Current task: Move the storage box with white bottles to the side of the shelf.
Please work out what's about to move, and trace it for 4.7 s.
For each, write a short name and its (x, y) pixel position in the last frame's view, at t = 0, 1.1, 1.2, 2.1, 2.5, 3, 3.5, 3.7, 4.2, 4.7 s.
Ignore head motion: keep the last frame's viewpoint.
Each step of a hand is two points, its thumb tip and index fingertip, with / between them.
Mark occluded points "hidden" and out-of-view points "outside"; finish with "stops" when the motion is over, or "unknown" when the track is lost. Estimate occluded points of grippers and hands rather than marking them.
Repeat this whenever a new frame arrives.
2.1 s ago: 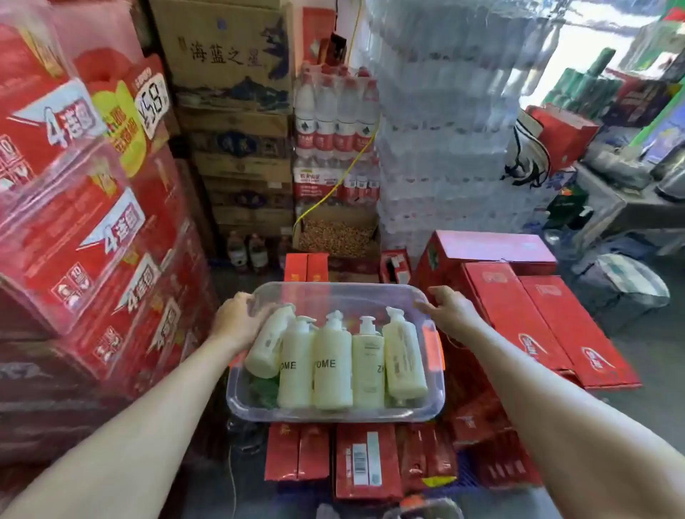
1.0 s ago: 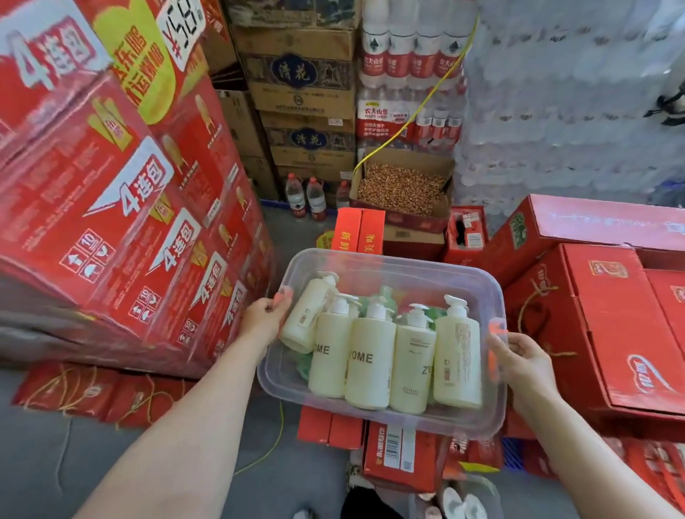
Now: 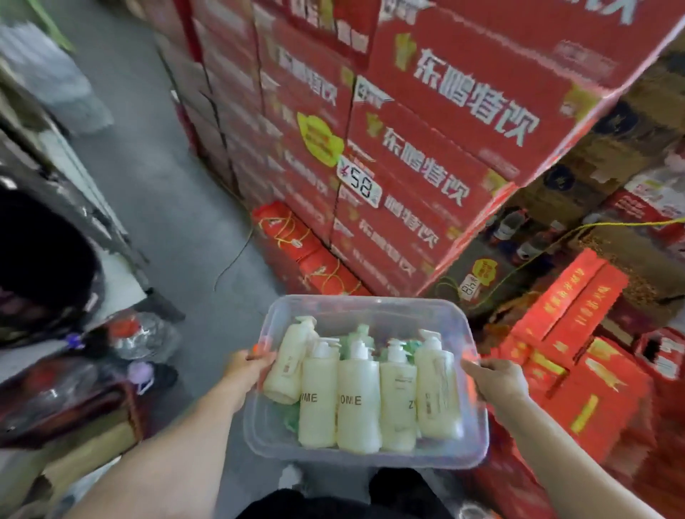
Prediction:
clear storage box with white bottles: (366, 381) (174, 144) (166, 128) (58, 20) outside outside outside outside outside outside
white ZYOME pump bottle: (438, 391) (201, 110) (192, 94) outside outside outside outside outside outside outside
white ZYOME pump bottle: (359, 402) (174, 153) (165, 135) (58, 21) outside outside outside outside outside outside
left hand: (276, 356)/(271, 360) (119, 174)/(117, 182) (112, 155)/(110, 166) (20, 55)/(18, 65) outside outside outside outside outside/(14, 12) outside/(7, 15)
right hand: (463, 365)/(473, 380) (245, 133)/(250, 139) (234, 119)/(242, 128) (123, 23)/(132, 33) outside outside outside outside outside outside

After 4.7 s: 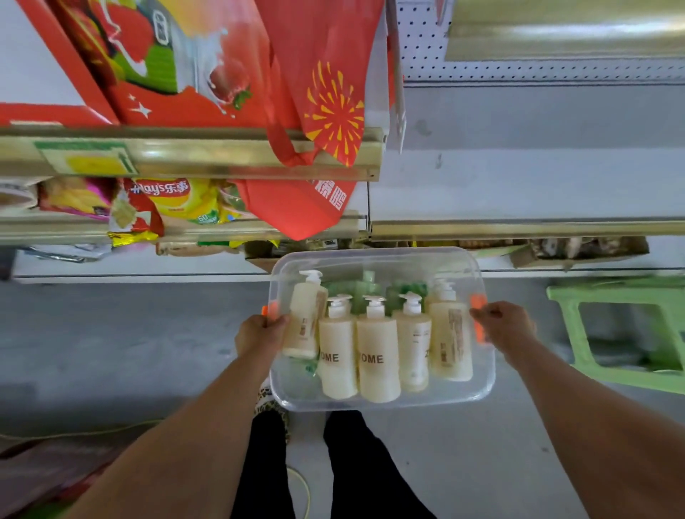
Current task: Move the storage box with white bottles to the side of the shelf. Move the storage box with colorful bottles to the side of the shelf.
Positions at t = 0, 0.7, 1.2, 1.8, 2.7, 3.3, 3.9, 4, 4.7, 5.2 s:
clear storage box with white bottles: (380, 329) (363, 327) (293, 370) hidden hidden hidden hidden hidden hidden hidden
white ZYOME pump bottle: (451, 337) (425, 342) (372, 382) hidden hidden hidden hidden hidden hidden hidden
white ZYOME pump bottle: (378, 356) (361, 354) (316, 398) hidden hidden hidden hidden hidden hidden hidden
left hand: (286, 313)/(279, 329) (268, 298)/(255, 301) outside unknown
right hand: (469, 310)/(475, 316) (456, 288)/(466, 292) (13, 277)/(20, 235) unknown

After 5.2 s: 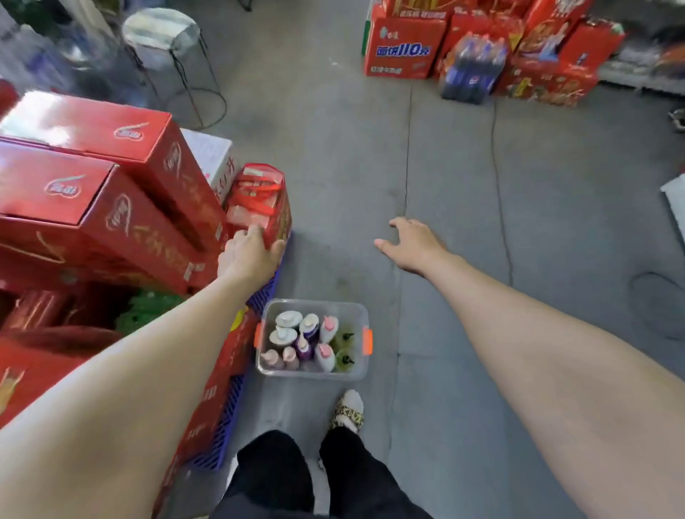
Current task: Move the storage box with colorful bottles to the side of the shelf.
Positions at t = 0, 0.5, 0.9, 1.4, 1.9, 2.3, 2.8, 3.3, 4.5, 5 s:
clear storage box with colorful bottles: (314, 339) (314, 339) (312, 344) (313, 351) (322, 359) (345, 372) (382, 375) (389, 442) outside outside
left hand: (281, 240)/(260, 235) (270, 301)/(260, 306) (272, 324)/(263, 332) (268, 328)/(261, 335) (271, 333)/(266, 343) (292, 330)/(282, 341) (350, 299)/(335, 305) (437, 360)/(408, 352) outside unknown
right hand: (375, 240)/(393, 224) (364, 298)/(373, 302) (355, 329)/(365, 332) (361, 337)/(363, 336) (375, 341)/(377, 343) (414, 359)/(417, 363) (471, 418)/(471, 425) outside outside unknown

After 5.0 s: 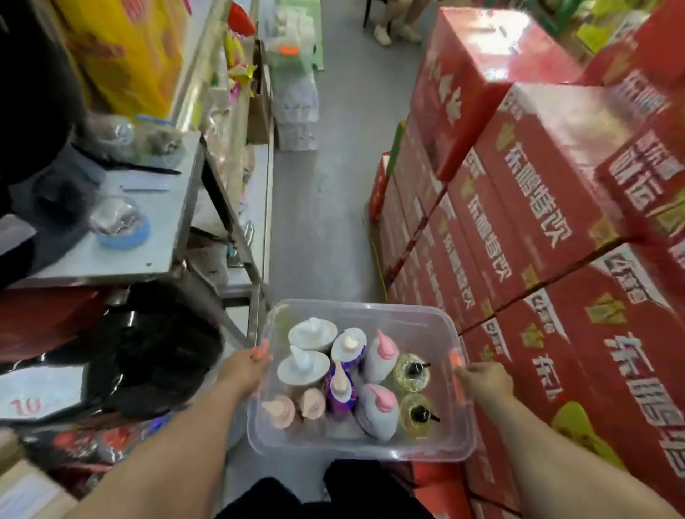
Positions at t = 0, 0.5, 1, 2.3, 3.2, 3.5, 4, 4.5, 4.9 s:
clear storage box with colorful bottles: (361, 380) (354, 290) (332, 215) (370, 76) (366, 19) (350, 5) outside outside outside
left hand: (270, 354)/(264, 371) (281, 236)/(278, 256) (274, 156)/(271, 171) (328, 22)/(326, 21) outside outside outside outside outside
right hand: (456, 371)/(459, 385) (430, 256)/(435, 266) (394, 165)/(399, 171) (408, 24)/(411, 33) outside outside outside outside outside

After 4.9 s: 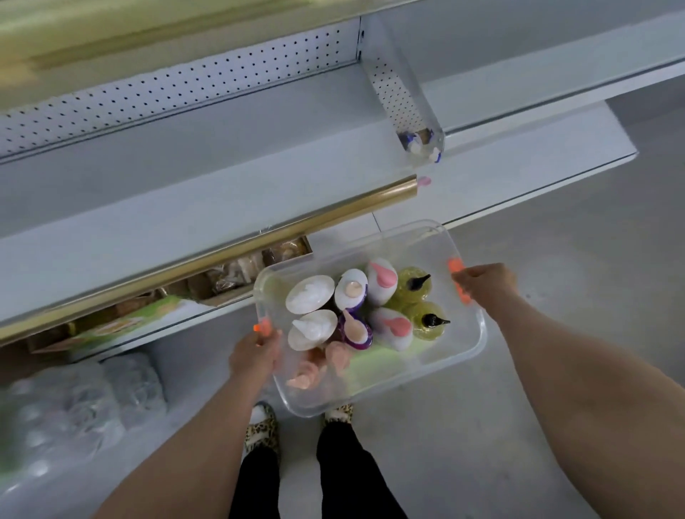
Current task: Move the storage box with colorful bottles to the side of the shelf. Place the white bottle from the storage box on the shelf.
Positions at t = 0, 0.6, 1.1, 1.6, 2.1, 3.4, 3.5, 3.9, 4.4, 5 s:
clear storage box with colorful bottles: (369, 318) (374, 312) (344, 310) stops
left hand: (277, 329)/(277, 344) (268, 325)/(276, 357) (60, 356)/(29, 331) unknown
right hand: (452, 272)/(456, 277) (451, 278)/(458, 288) (214, 295)/(238, 251) unknown

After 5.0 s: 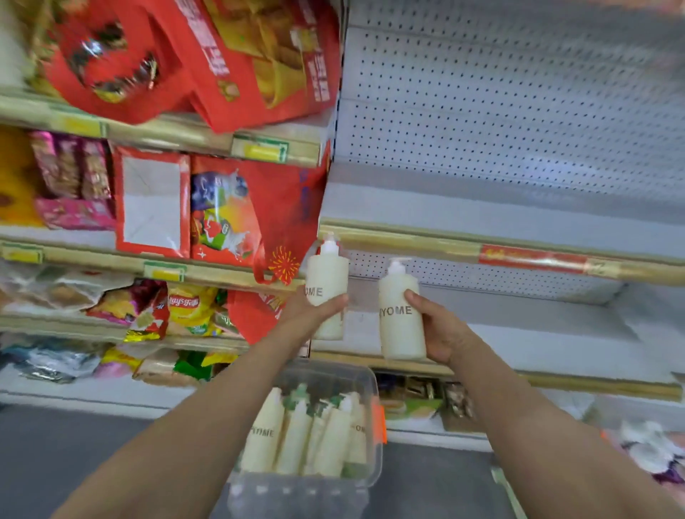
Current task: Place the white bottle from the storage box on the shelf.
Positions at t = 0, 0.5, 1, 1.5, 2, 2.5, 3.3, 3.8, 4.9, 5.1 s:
white ZYOME pump bottle: (400, 315) (442, 192) (405, 171) (374, 154) (376, 135) (381, 138) (368, 156) stops
white ZYOME pump bottle: (326, 293) (362, 200) (375, 170) (363, 170) (394, 159) (409, 160) (398, 161) stops
left hand: (350, 297)/(332, 291) (381, 211)/(371, 204) (398, 175)/(378, 167) (387, 173)/(364, 169) (412, 162)/(404, 148) (402, 143)/(377, 142) (382, 138)/(362, 129) (391, 137)/(359, 104) (299, 225)/(280, 208) (300, 282)/(285, 271)
right hand: (400, 302)/(383, 305) (444, 178)/(425, 184) (398, 169)/(404, 155) (369, 153)/(373, 138) (404, 130)/(393, 136) (413, 140)/(411, 139) (397, 153)/(401, 141) (410, 126)/(431, 102) (349, 235)/(371, 216) (343, 284)/(363, 266)

